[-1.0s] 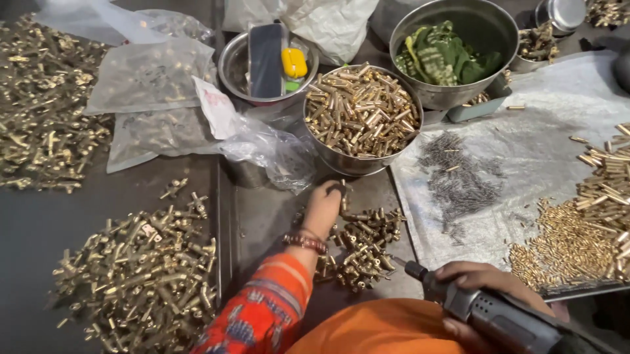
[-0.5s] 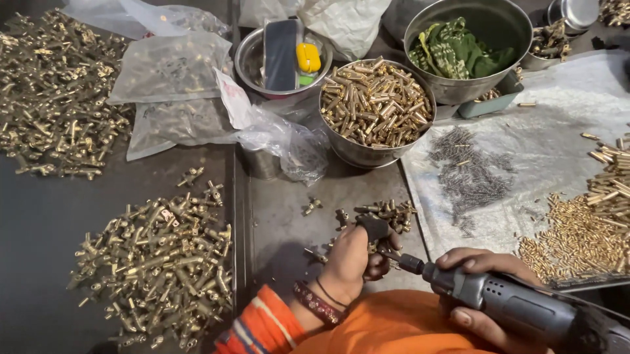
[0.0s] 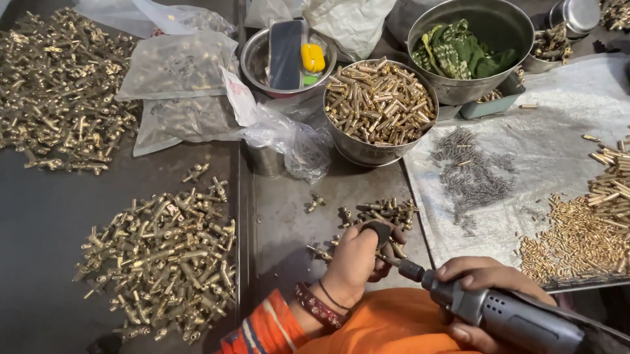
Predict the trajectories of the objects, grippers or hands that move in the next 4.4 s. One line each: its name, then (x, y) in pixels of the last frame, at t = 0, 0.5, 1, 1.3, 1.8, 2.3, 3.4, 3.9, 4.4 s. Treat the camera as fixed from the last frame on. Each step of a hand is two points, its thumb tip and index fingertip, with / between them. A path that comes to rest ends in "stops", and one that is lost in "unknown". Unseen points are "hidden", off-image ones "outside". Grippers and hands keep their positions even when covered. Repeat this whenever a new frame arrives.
gray electric screwdriver: (507, 313) (498, 304) (496, 311) (513, 309) (511, 297) (516, 306) (520, 284) (500, 302) (498, 299)
small brass valve fitting: hidden hidden hidden (345, 221) (378, 252) (377, 257) hidden hidden hidden
small brass valve fitting: (320, 253) (320, 253) (320, 253) (320, 253) (320, 253) (320, 253) (320, 253) (322, 232) (372, 262)
left hand: (379, 229)/(398, 242) (339, 235)/(349, 234) (342, 229)/(354, 213) (347, 232)/(350, 222) (376, 226)/(388, 247) (370, 222)/(392, 248) (244, 232)/(235, 222) (324, 240)/(322, 228) (376, 236)/(384, 255)
right hand: (453, 320)/(465, 279) (445, 316)/(453, 274) (445, 322)/(453, 282) (459, 318)/(468, 281) (464, 313)/(471, 269) (464, 322)/(470, 279) (468, 300)/(481, 260) (451, 313)/(456, 277) (451, 316)/(456, 276)

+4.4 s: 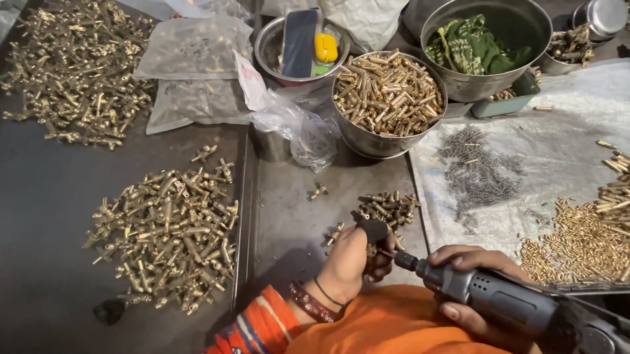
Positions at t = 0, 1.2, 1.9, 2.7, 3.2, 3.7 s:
gray electric screwdriver: (497, 294) (505, 301) (513, 297) (515, 292) (514, 265) (512, 263)
left hand: (379, 226)/(386, 245) (372, 220)/(393, 235) (376, 221)/(394, 235) (379, 226)/(397, 238) (368, 237)/(392, 236) (365, 244)/(389, 233)
right hand: (448, 308)/(457, 268) (449, 315)/(459, 274) (462, 311)/(470, 270) (467, 310)/(471, 268) (483, 279)/(470, 238) (480, 273)/(468, 236)

